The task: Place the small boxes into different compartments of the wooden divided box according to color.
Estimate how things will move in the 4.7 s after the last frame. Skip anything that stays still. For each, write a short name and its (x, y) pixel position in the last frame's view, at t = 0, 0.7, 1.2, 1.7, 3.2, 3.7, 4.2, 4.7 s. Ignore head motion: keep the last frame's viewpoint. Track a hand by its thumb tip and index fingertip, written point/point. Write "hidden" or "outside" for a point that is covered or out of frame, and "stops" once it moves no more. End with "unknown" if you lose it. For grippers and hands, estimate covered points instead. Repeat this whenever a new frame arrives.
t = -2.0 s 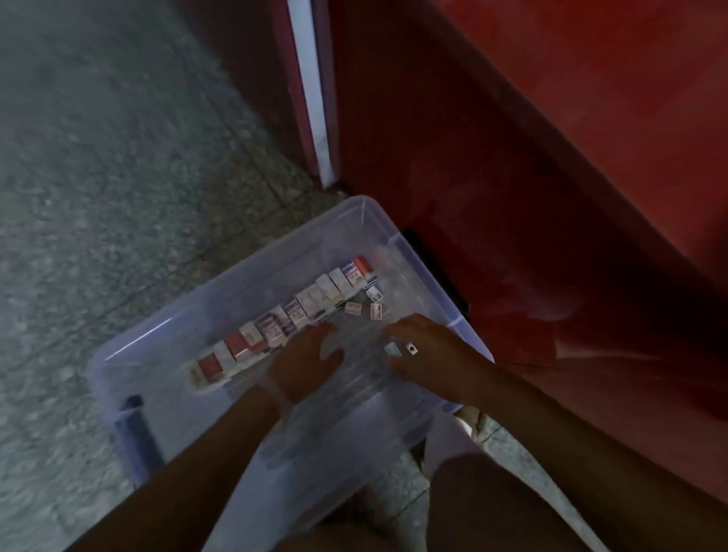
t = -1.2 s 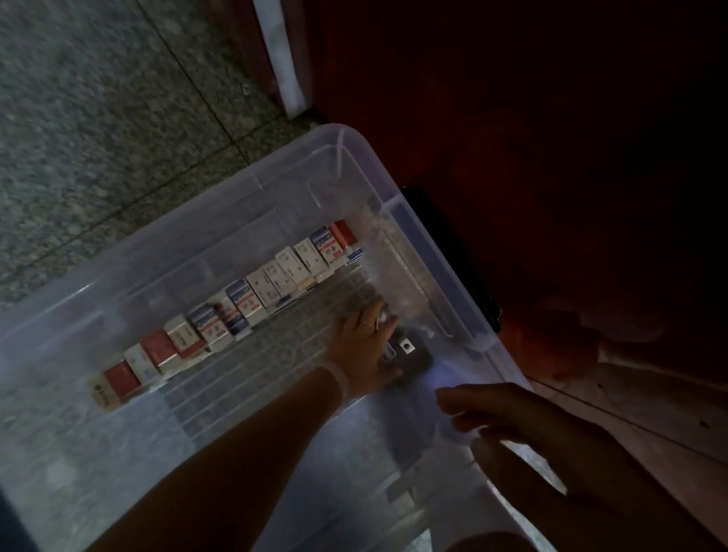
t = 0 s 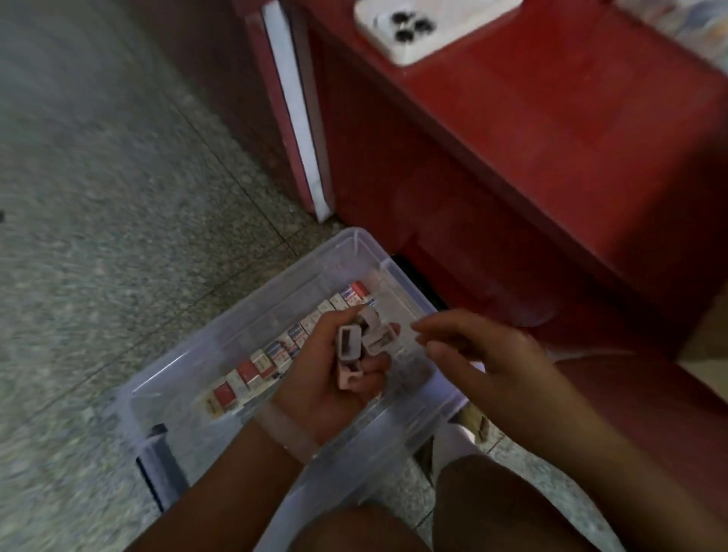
white pencil sharpener: (380, 338) hidden hidden hidden hidden hidden hidden outside
blue pencil sharpener: (349, 341) hidden hidden hidden hidden hidden hidden outside
pink pencil sharpener: (348, 373) hidden hidden hidden hidden hidden hidden outside

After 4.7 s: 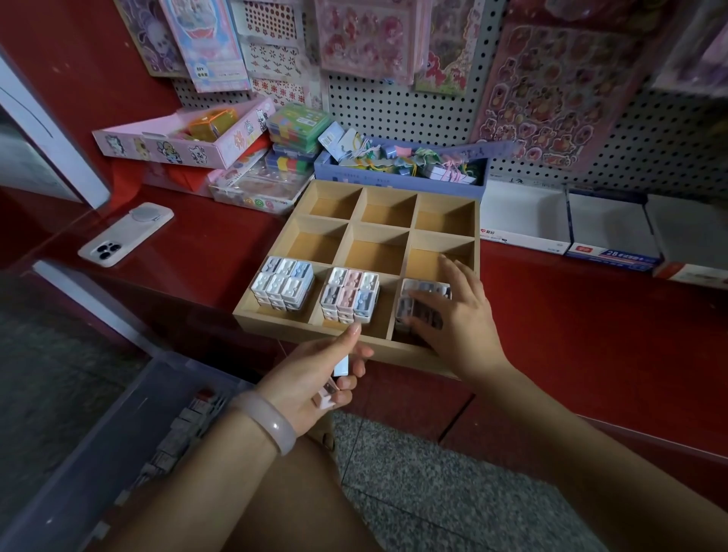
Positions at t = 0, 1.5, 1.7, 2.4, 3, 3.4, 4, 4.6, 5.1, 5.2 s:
blue pencil sharpener: (341, 366) (358, 353) (362, 353) (427, 314) stops
pink pencil sharpener: (326, 395) (343, 385) (347, 389) (345, 385) (349, 382) (363, 358) (382, 378) (443, 321) stops
left hand: (364, 328)/(373, 358) (360, 339)/(369, 345) (364, 342)/(379, 345) (362, 337)/(378, 330) (367, 335)/(381, 332) (370, 332)/(390, 331) (372, 319)/(410, 331) (365, 330)/(387, 321) (346, 348)/(372, 329) (346, 348)/(372, 331)
right hand: (410, 324)/(414, 297) (366, 368)/(360, 334) (369, 368)/(366, 335) (431, 331)/(438, 303) (433, 329)/(435, 299) (401, 339)/(396, 319) (388, 388)/(363, 347) (444, 335)/(445, 303) (444, 329)/(447, 298) (445, 328)/(446, 296)

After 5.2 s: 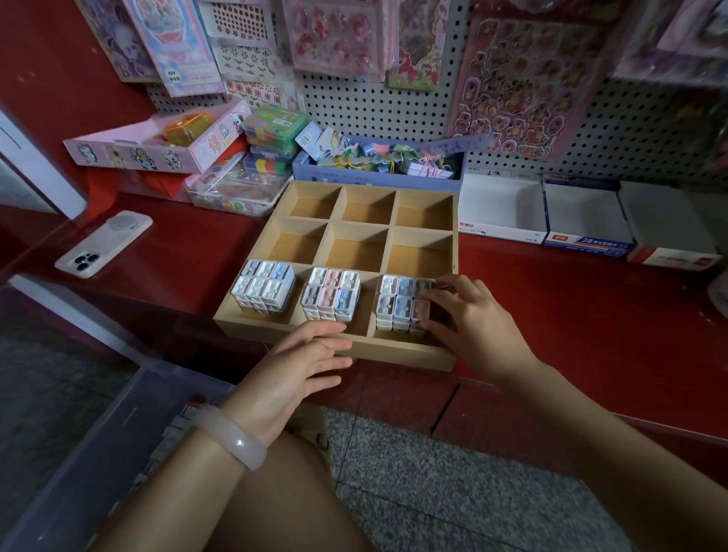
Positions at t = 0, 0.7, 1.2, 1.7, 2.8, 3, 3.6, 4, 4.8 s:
pink pencil sharpener: hidden hidden (182, 451) hidden (220, 384) (303, 350) (429, 326) (400, 331) (389, 333)
left hand: (326, 347)/(351, 329) (145, 344)/(155, 325) (192, 463)/(187, 460) (249, 459)/(248, 450) (246, 388)/(212, 358) (313, 359)/(297, 340) (360, 319)/(351, 274) (354, 328)/(350, 287) (349, 334)/(346, 295)
right hand: (425, 322)/(425, 290) (192, 364)/(189, 331) (184, 441)/(185, 421) (203, 437)/(195, 425) (240, 390)/(245, 368) (317, 364)/(320, 340) (433, 331)/(438, 315) (402, 337)/(406, 320) (414, 338)/(397, 335)

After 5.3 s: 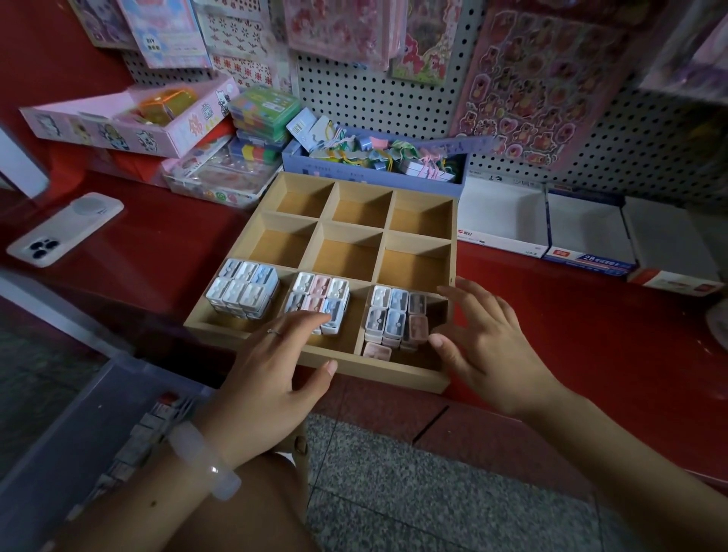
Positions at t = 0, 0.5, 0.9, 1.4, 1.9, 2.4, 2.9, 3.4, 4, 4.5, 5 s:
bunch of small boxed erasers: outside outside outside outside outside outside outside (25, 551) (25, 549) outside outside
left hand: (333, 361)/(335, 314) (283, 377)/(299, 330) (21, 399)/(21, 364) (26, 547)/(28, 537) outside/(49, 548) outside outside/(42, 534) (13, 546)/(41, 531) (9, 547)/(36, 531) outside outside
right hand: (432, 330)/(432, 346) (428, 323)/(433, 327) (85, 384)/(95, 360) (99, 471)/(85, 463) (129, 478)/(135, 474) (153, 473)/(153, 470) (157, 480)/(155, 478) (148, 484)/(145, 479) (148, 485)/(140, 475) (148, 471)/(143, 459) (145, 471)/(128, 457)

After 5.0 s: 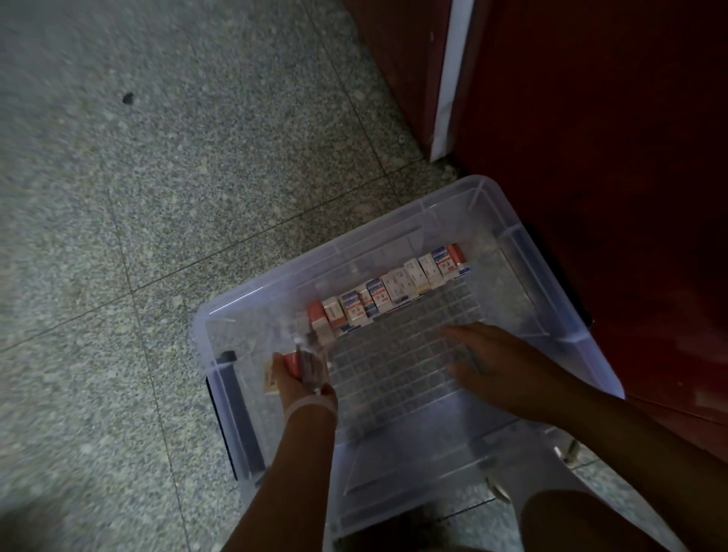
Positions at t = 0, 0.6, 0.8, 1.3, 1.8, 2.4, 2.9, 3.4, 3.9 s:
bunch of small boxed erasers: (298, 368) (426, 455) hidden hidden hidden hidden hidden hidden hidden
red-sleeved eraser: hidden (381, 404) outside hidden hidden hidden hidden hidden hidden
left hand: (280, 345)/(301, 348) (397, 408)/(447, 311) unknown
right hand: (444, 363)/(429, 321) (488, 396)/(481, 255) unknown

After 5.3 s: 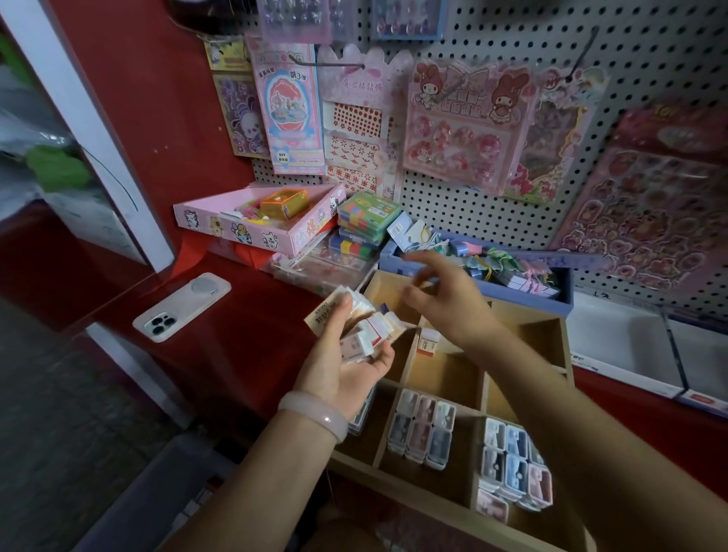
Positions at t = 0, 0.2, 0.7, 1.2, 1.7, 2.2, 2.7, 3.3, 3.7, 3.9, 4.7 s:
bunch of small boxed erasers: (356, 327) (357, 331) (370, 334) (371, 330) (392, 337) (411, 360) (404, 356) (416, 360) (426, 365) (425, 379) (417, 364)
beige-sleeved eraser: (326, 311) (336, 312) (363, 279) (503, 337) (500, 360) hidden hidden hidden (507, 372) stops
beige-sleeved eraser: hidden hidden (354, 313) (357, 314) (375, 324) (404, 339) (424, 308) (502, 366) hidden hidden hidden
beige-sleeved eraser: hidden hidden hidden hidden hidden hidden (388, 341) (402, 342) (412, 345) (418, 356) (519, 367)
left hand: (354, 293)/(371, 306) (368, 297)/(385, 307) (332, 288)/(382, 294) (346, 290)/(380, 302) (365, 298)/(405, 309) (403, 315)/(435, 327) (376, 316)/(421, 326) (389, 320)/(429, 333) (400, 325)/(437, 340) (414, 331)/(449, 343) (397, 334)/(430, 339)
right hand: (400, 287)/(400, 253) (354, 326)/(335, 280) (370, 291)/(372, 277) (506, 322)/(506, 316) (499, 355)/(498, 338) (409, 324)/(415, 310) (437, 300)/(435, 293) (501, 362)/(507, 345) (485, 329)/(491, 327) (417, 335)/(432, 331) (520, 355)/(511, 346)

